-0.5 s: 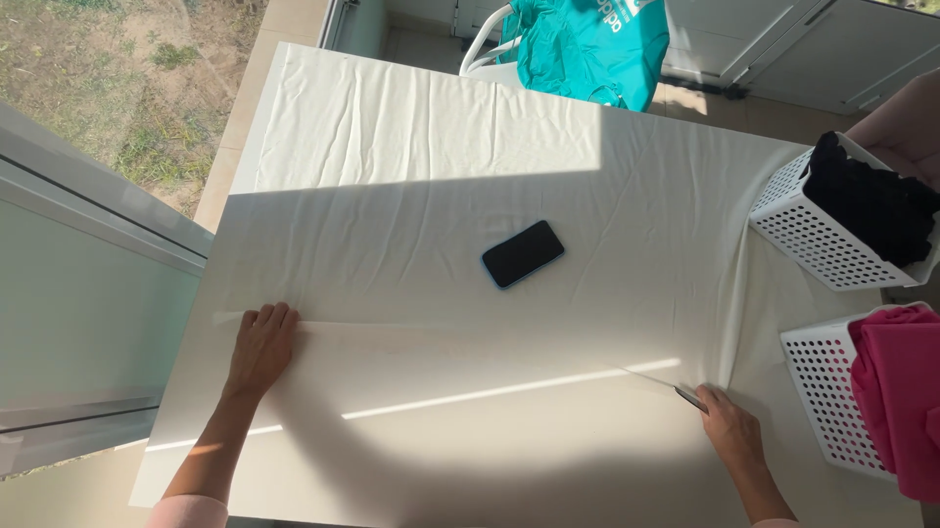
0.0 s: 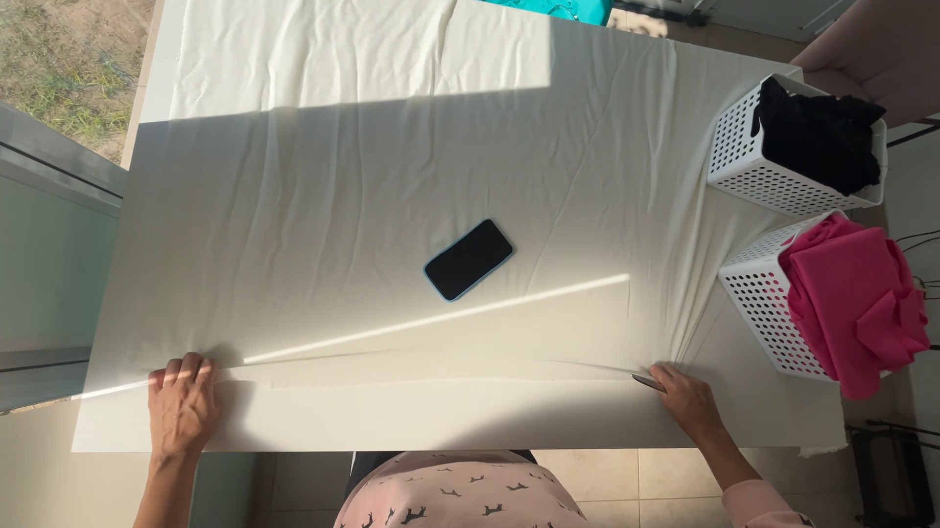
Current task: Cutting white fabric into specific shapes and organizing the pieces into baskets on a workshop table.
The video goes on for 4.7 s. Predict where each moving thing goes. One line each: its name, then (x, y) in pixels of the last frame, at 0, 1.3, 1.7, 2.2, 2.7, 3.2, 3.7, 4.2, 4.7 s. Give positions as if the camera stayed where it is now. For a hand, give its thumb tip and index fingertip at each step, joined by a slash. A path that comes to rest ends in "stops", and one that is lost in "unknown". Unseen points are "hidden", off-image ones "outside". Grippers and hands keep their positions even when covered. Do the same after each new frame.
white fabric sheet: (433, 198) (563, 192) (585, 177) (608, 173) (628, 182) (570, 195) (518, 209) (552, 234) (487, 236)
metal scissors: (661, 389) (925, 427) (917, 405) outside outside (905, 465) (893, 409) (794, 408) (672, 407)
white basket with pink fabric: (822, 304) (838, 311) (821, 332) outside (881, 470) (775, 416) (771, 378) (790, 374) (790, 374)
white basket with black fabric: (799, 147) (799, 147) (799, 147) (799, 147) (801, 246) (796, 287) (788, 275) stops
left hand: (207, 375)/(207, 364) (717, 304)/(737, 292) (775, 276)/(789, 270) (822, 326)/(825, 325) (791, 396)/(800, 396) (785, 424)/(804, 423) (771, 475)/(792, 470) (373, 372)/(366, 352) (241, 373)/(208, 352)
right hand: (654, 382)/(656, 369) (927, 364)/(916, 370) (903, 375)/(907, 392) outside outside (880, 437)/(886, 450) (865, 389)/(868, 399) outside (672, 408)/(656, 373)

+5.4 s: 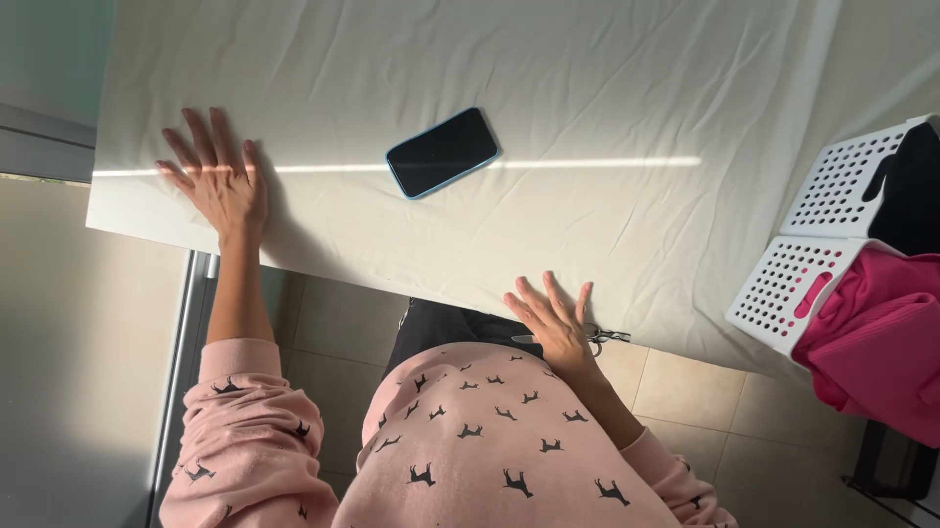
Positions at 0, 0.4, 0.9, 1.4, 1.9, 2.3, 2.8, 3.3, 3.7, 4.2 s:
white fabric sheet: (485, 88) (493, 18) (510, 77) (503, 78) (524, 75) (520, 93) (520, 93) (520, 93) (489, 116) (493, 119)
smartphone in blue case: (442, 153) (442, 153) (443, 164) (450, 163) (448, 117) outside outside outside hidden hidden
metal scissors: (576, 336) (594, 202) (509, 117) (504, 134) (460, 104) outside outside (677, 273) (686, 329) (670, 327)
left hand: (247, 143)/(213, 108) (228, 95)/(198, 74) outside outside outside outside outside (200, 20)/outside (165, 161)/(127, 126) (158, 152)/(121, 118)
right hand: (528, 306)/(503, 288) (575, 192)/(554, 157) (451, 158)/(430, 104) (461, 168)/(438, 113) (442, 115)/(430, 82) outside outside (685, 277)/(698, 228) (686, 299)/(696, 254) (670, 303)/(677, 255)

